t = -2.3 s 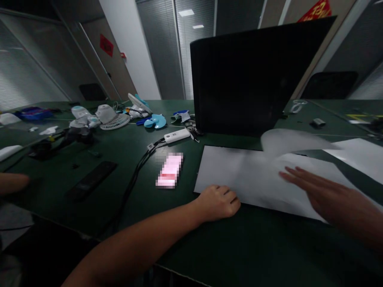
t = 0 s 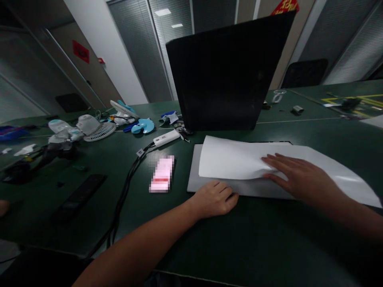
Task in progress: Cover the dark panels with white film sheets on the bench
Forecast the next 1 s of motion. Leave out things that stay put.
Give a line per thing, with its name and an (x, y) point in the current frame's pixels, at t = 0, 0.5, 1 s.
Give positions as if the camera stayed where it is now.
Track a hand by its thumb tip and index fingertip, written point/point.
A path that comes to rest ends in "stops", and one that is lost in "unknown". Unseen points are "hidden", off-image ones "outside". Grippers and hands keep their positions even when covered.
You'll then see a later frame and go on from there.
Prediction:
glossy white film sheet: (278, 165) (265, 168) (260, 169)
right hand: (269, 178)/(264, 159) (258, 190)/(250, 169) (260, 203)/(249, 177)

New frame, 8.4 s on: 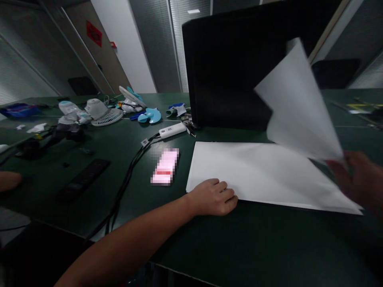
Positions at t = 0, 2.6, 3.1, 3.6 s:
left hand: (233, 200)/(233, 197) (244, 223)/(247, 220) (243, 211)/(243, 206) (229, 185)/(219, 184)

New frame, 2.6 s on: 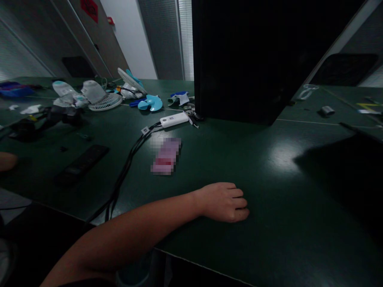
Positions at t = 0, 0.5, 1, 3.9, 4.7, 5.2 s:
dark flat display panel: hidden hidden (307, 183) (258, 164) stops
translucent white film sheet: hidden hidden outside (291, 168) (257, 165) (257, 165)
left hand: (243, 215)/(246, 212) (244, 203)/(244, 199) (232, 178)/(221, 177) (239, 214)/(232, 206) (233, 196)/(224, 179) (231, 196)/(223, 178)

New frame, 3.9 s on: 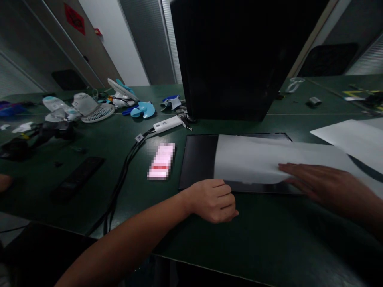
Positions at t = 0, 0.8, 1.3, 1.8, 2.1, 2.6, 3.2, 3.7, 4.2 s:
translucent white film sheet: (281, 162) (249, 162) (249, 162) (249, 162) (249, 162) (249, 162) (249, 162) hidden hidden
matte white film sheet: (359, 140) (359, 140) (357, 137) (356, 136) (366, 140) (289, 158) (238, 153) (239, 158) (239, 158)
left hand: (235, 211)/(228, 204) (229, 194)/(220, 179) (227, 195)/(218, 177) (226, 195)/(217, 177) (222, 188)/(215, 173) (226, 177)/(241, 169) (197, 169)/(202, 168) stops
right hand: (297, 186)/(284, 170) (315, 150)/(321, 135) unknown

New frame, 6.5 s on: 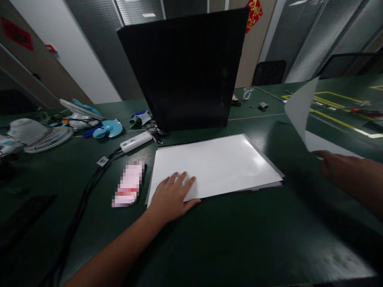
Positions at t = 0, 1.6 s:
left hand: (198, 199)/(194, 178) (179, 176)/(166, 164)

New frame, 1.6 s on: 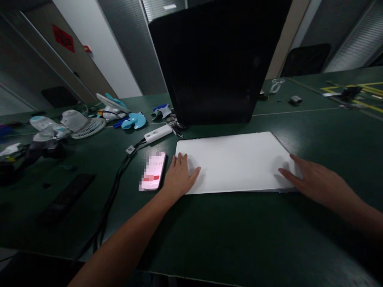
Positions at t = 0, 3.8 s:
left hand: (199, 169)/(186, 156) (220, 205)/(231, 195)

